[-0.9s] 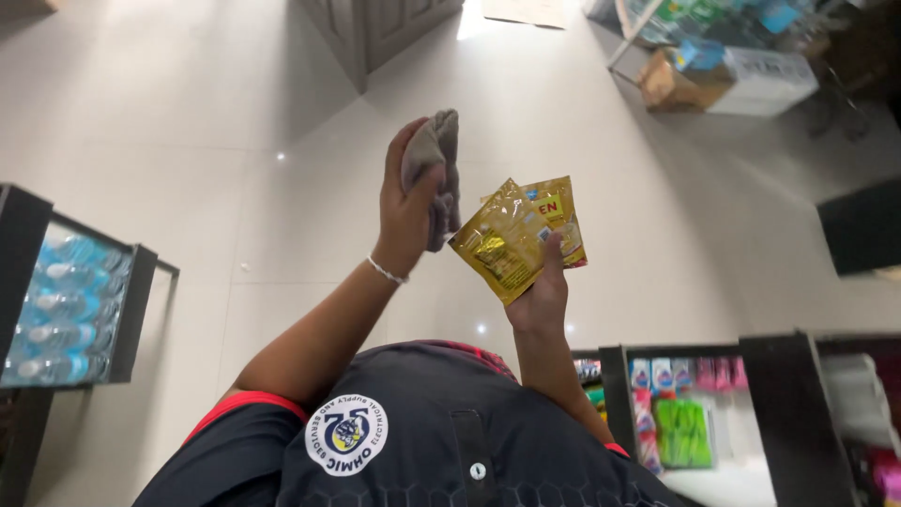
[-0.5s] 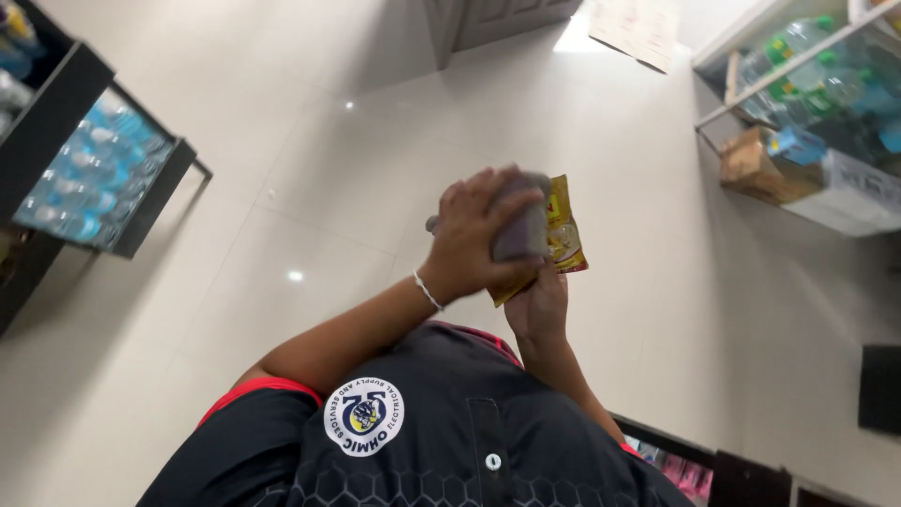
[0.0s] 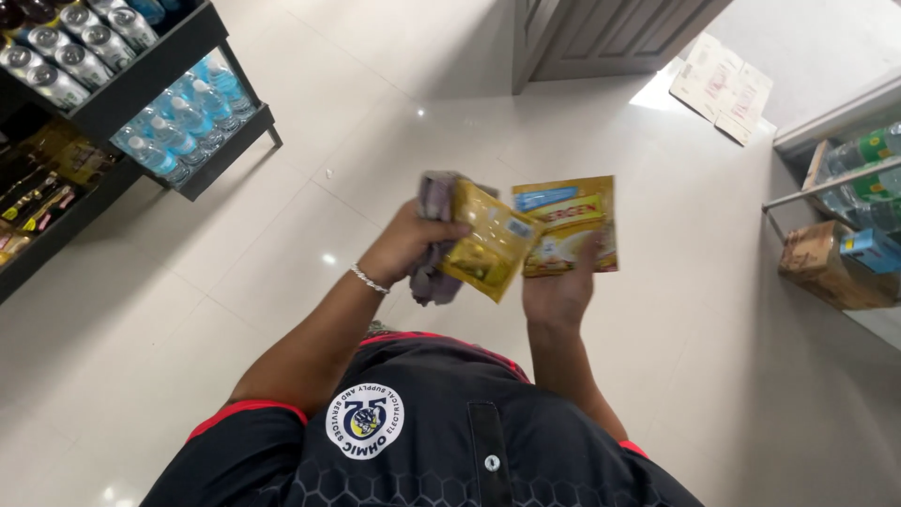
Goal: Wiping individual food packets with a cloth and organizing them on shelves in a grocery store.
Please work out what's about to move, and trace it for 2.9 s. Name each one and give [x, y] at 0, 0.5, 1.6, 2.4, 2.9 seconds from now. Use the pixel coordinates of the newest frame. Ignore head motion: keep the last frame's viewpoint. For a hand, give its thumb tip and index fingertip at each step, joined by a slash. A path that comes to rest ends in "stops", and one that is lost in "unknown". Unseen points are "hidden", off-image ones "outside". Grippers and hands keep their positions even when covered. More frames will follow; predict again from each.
gray-purple cloth: [436, 239] [416, 241] [434, 200] [454, 232] [448, 241]
yellow Energen packet: [490, 242] [459, 213] hidden hidden hidden
yellow Energen packet: [566, 225] [477, 256] [459, 258] [488, 270] [434, 291]
left hand: [465, 229]/[469, 204] [445, 233]/[446, 210] [456, 221]/[445, 172] [480, 260]/[463, 198] [451, 255]/[448, 230]
right hand: [597, 237]/[572, 209] [519, 229]/[486, 215] [493, 246]/[467, 226] [504, 247]/[485, 232] [458, 279]/[445, 271]

